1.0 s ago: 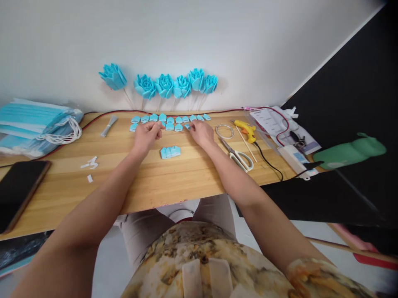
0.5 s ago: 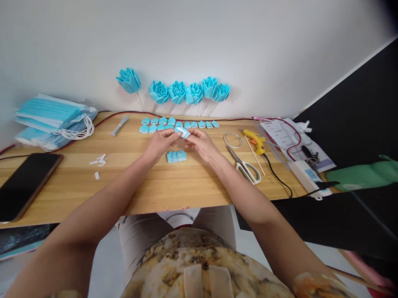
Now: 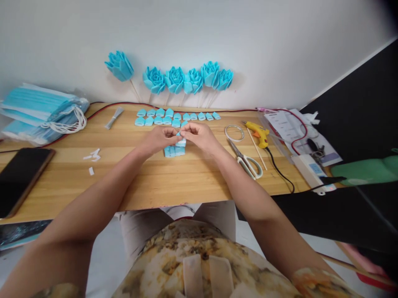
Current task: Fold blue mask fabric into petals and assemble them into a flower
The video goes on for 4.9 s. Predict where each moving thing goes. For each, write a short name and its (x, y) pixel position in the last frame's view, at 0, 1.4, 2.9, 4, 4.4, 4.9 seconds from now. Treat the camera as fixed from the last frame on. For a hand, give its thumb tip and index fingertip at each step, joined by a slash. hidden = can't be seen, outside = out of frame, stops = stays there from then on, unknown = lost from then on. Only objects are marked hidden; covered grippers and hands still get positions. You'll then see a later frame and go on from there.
small blue mask fabric piece: (180, 138) (181, 124) (179, 128) (179, 128) (180, 125) (180, 125)
left hand: (184, 140)/(177, 142) (176, 127)/(179, 129) (175, 133)/(176, 135) (176, 132)/(177, 134) (175, 128)/(177, 128) (177, 130)/(179, 131)

